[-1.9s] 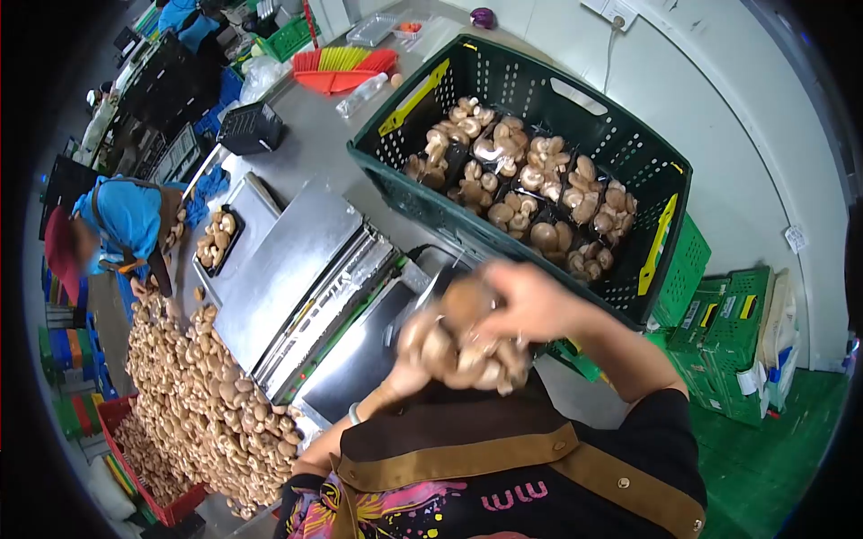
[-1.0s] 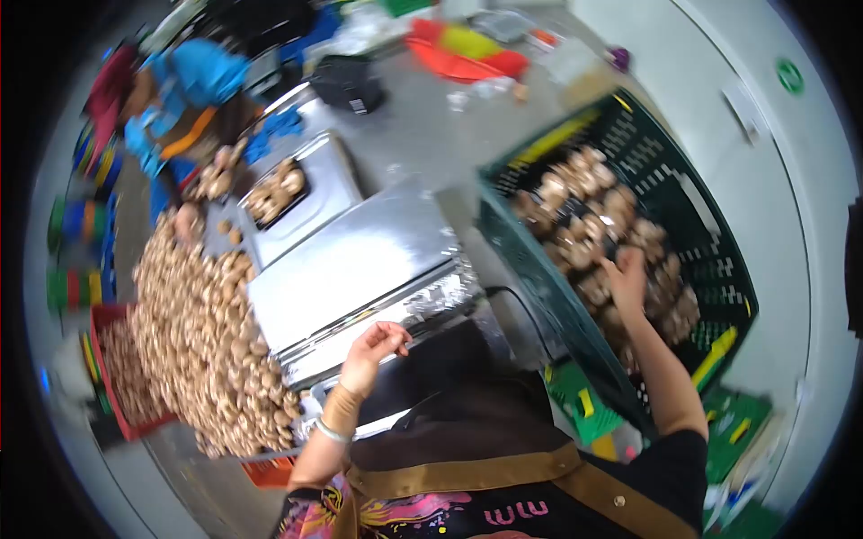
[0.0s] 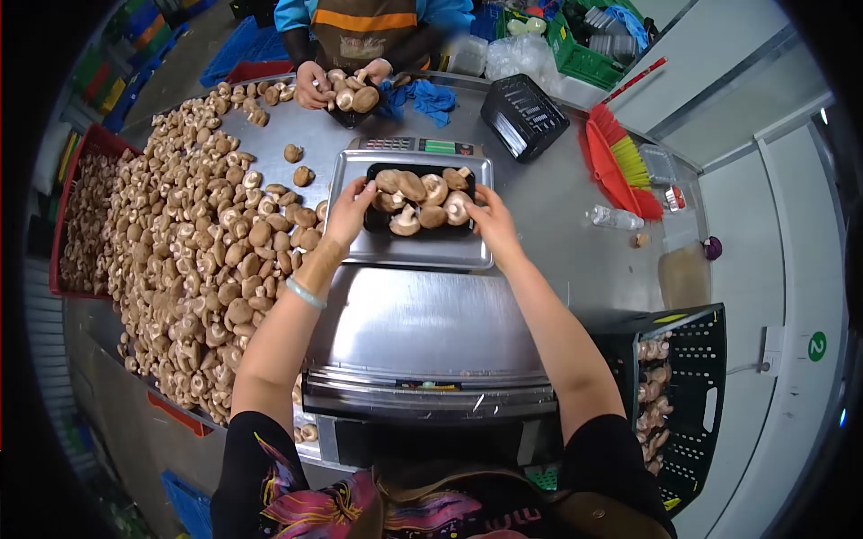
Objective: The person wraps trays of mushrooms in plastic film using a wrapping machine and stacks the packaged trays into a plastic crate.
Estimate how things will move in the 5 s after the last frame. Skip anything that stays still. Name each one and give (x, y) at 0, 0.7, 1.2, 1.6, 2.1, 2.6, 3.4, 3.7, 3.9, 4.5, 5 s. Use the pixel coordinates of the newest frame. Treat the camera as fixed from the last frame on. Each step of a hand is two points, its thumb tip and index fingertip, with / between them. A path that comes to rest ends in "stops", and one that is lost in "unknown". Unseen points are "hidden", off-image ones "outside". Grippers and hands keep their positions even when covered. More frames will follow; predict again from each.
black tray of mushrooms: (421, 199) (477, 374) (477, 374) (468, 342) (473, 397) (465, 466) (479, 472) (492, 475) (485, 531) (565, 534) (626, 451)
left hand: (372, 183)/(370, 182) (363, 389)/(355, 387) (368, 419)/(365, 429) (434, 305)/(428, 302) (435, 385)/(425, 385) (427, 454)/(417, 455) (426, 445)/(428, 439) (486, 457)/(504, 443) (517, 529)/(529, 514) (565, 530)/(575, 515) (578, 470)/(581, 468)
right hand: (466, 206)/(475, 190) (556, 397)/(565, 389) (610, 416)/(603, 423) (517, 308)/(524, 303) (511, 391)/(523, 371) (506, 452)/(513, 448) (548, 477)/(553, 477) (513, 477)/(519, 469) (489, 516)/(481, 504) outside/(614, 525) (646, 459)/(644, 452)

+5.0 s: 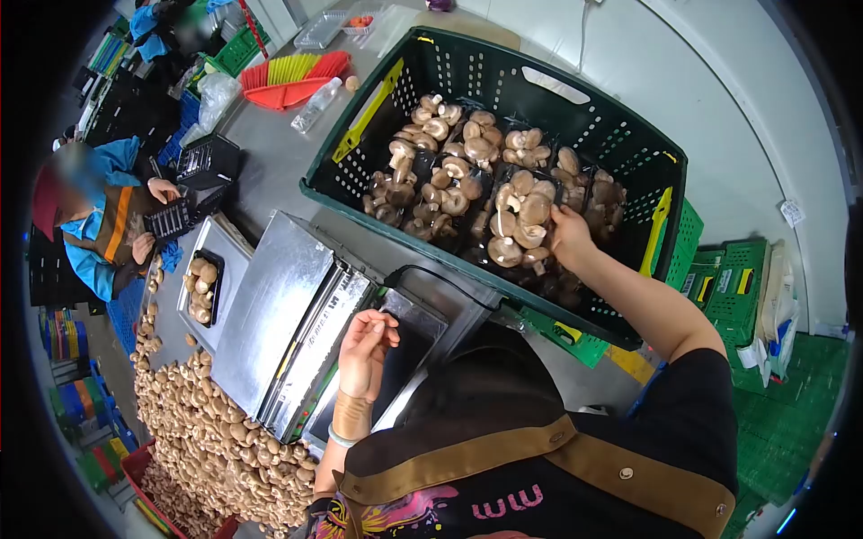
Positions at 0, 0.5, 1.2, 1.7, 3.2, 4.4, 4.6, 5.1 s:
black tray of mushrooms: (522, 220) (502, 225) stops
black tray of mushrooms: (202, 288) (202, 288) (202, 288) (200, 291) (244, 338) (346, 399) (359, 392) (387, 395)
left hand: (378, 323)/(382, 317) (368, 347)/(371, 344) (189, 335)/(194, 333) (183, 313)/(192, 312) (193, 351)/(199, 351) (322, 402)/(330, 409) (329, 404)/(326, 408) (334, 409)/(328, 410)
right hand: (551, 203)/(546, 198) (532, 222)/(546, 192) (247, 247)/(239, 230) (202, 273)/(200, 254) (233, 255)/(237, 254) (347, 353)/(361, 346) (374, 336)/(384, 329) (447, 334)/(449, 331)

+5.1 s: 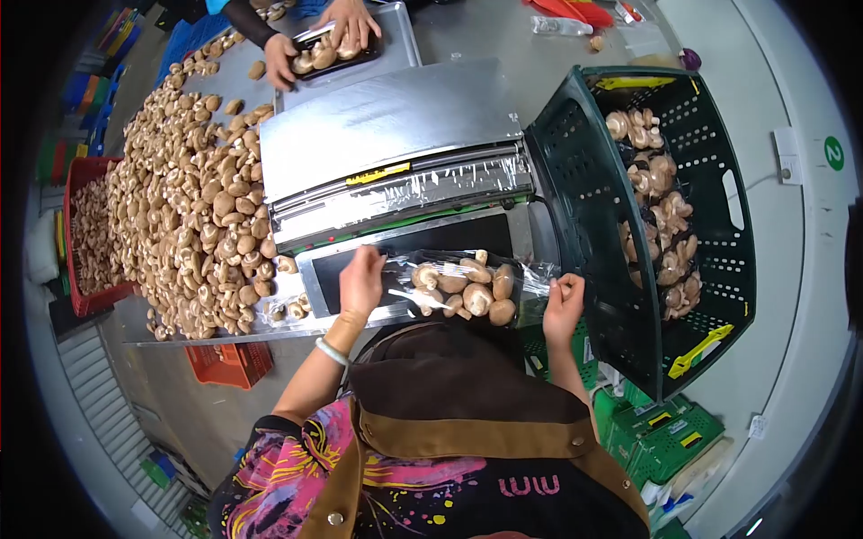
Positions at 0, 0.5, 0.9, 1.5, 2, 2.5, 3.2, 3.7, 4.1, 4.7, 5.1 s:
black tray of mushrooms: (462, 288) (497, 338) (546, 359) (702, 305) (647, 296) (657, 289) stops
black tray of mushrooms: (332, 50) (332, 50) (332, 50) (332, 50) (332, 50) (332, 50) (344, 50) (410, 132) (415, 121) stops
left hand: (380, 259)/(374, 255) (491, 291)/(496, 274) (546, 337)/(567, 319) (657, 250)/(678, 257) (654, 254)/(670, 252) (348, 58)/(344, 54) (302, 42)/(301, 50) (355, 126)/(349, 122) (407, 109)/(390, 94) (361, 111)/(360, 91) (385, 155)/(365, 97)
right hand: (551, 280)/(555, 279) (502, 318)/(495, 310) (596, 358)/(587, 332) (711, 309)/(716, 287) (658, 287)/(665, 269) (665, 170)/(674, 154) (375, 42)/(380, 23) (463, 118)/(462, 88) (427, 79)/(436, 79) (466, 88)/(468, 93) (534, 271)/(548, 268)

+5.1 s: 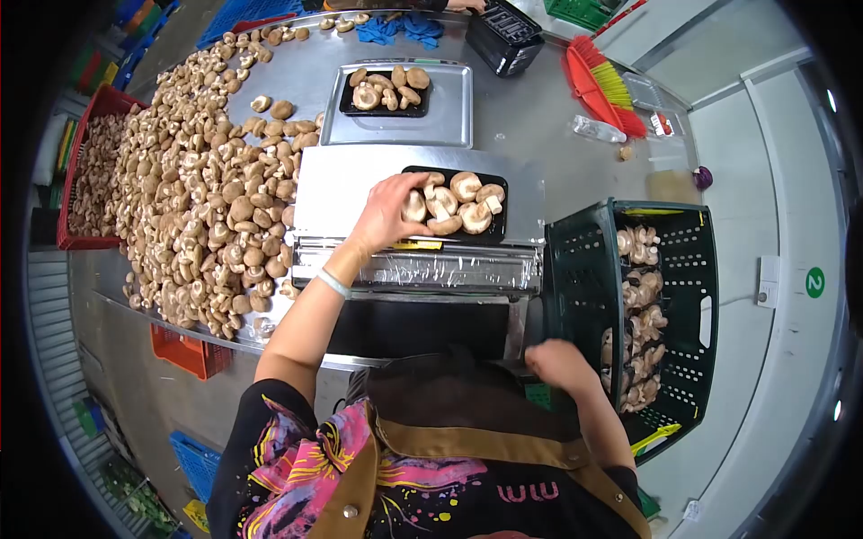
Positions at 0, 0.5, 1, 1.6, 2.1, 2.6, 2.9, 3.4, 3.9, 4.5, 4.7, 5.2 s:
black tray of mushrooms: (454, 205) (453, 204) (453, 204) (450, 211) (455, 258) (442, 337) (440, 335) (460, 353) (494, 461) (591, 459) (654, 454) (621, 429)
left hand: (428, 235)/(426, 175) (365, 260)/(345, 255) (373, 247)/(369, 260) (421, 174)/(418, 172) (413, 223)/(408, 229) (409, 309)/(397, 317) (389, 315)/(380, 314) (426, 315)/(429, 310) (506, 436)/(512, 424) (634, 408)/(640, 403) (659, 404)/(670, 405) (606, 393)/(611, 397)
right hand: (526, 364)/(537, 363) (523, 273)/(534, 275) (527, 267)/(528, 271) (494, 175)/(498, 174) (502, 233)/(509, 240) (480, 316)/(492, 319) (496, 326)/(503, 323) (522, 364)/(524, 362) (518, 468)/(493, 440) (641, 463)/(640, 453) (702, 451)/(695, 449) (651, 397)/(645, 401)

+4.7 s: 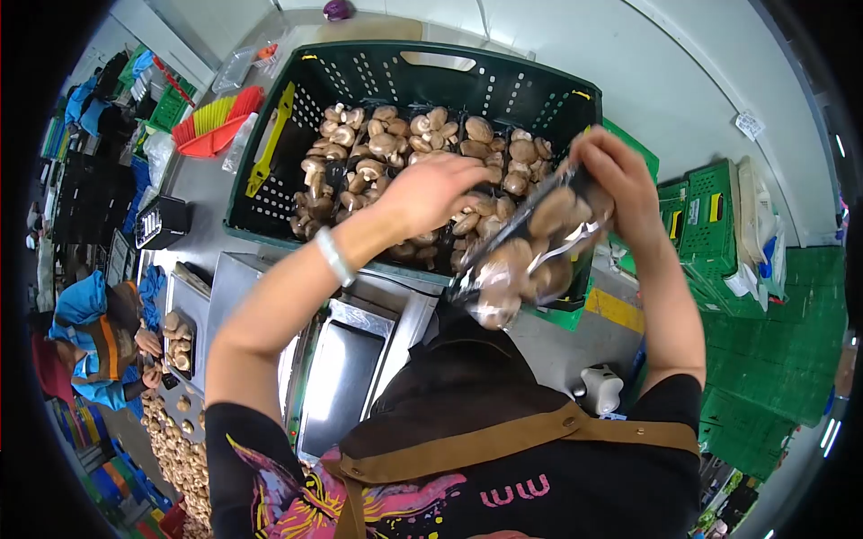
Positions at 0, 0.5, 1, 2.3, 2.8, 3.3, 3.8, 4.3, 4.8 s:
black tray of mushrooms: (533, 249) (529, 231) (520, 237) hidden hidden hidden hidden hidden hidden
black tray of mushrooms: (179, 345) (179, 345) (179, 345) (179, 345) (181, 344) (201, 346) (230, 361) stops
left hand: (469, 199)/(485, 176) (468, 240)/(485, 229) (466, 228)/(492, 210) (242, 494)/(247, 483) (170, 362)/(168, 366) (198, 371)/(180, 372) (184, 437)/(146, 427) outside (255, 436)/(257, 441)
right hand: (577, 151)/(569, 164) (493, 183)/(506, 185) (513, 223)/(508, 191) (228, 362)/(223, 349) (181, 335)/(168, 305) (199, 344)/(176, 312) (224, 347)/(199, 309) (240, 355)/(224, 331) (280, 321)/(286, 308)

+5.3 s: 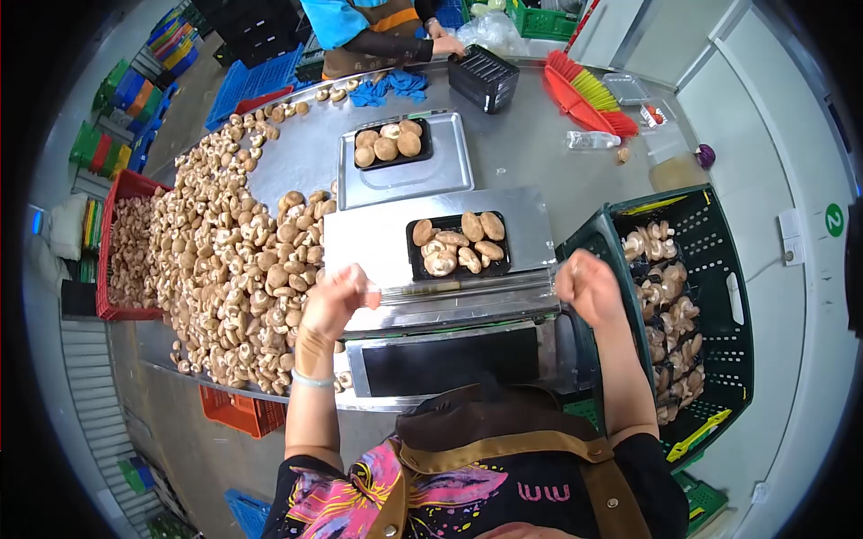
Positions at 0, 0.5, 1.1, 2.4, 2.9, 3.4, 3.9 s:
black tray of mushrooms: (458, 245) (455, 248) (469, 299) (477, 387) (476, 389) (485, 390) (490, 386)
left hand: (356, 269)/(360, 284) (415, 217)/(419, 219) (419, 272)/(419, 278) (429, 353)/(425, 343) (426, 360)/(422, 353) (429, 369)/(424, 364) (456, 355)/(466, 345)
right hand: (577, 263)/(572, 270) (487, 212)/(490, 213) (515, 263)/(514, 264) (568, 388)/(571, 387) (535, 390)/(531, 400) (554, 378)/(545, 381) (543, 379)/(535, 381)

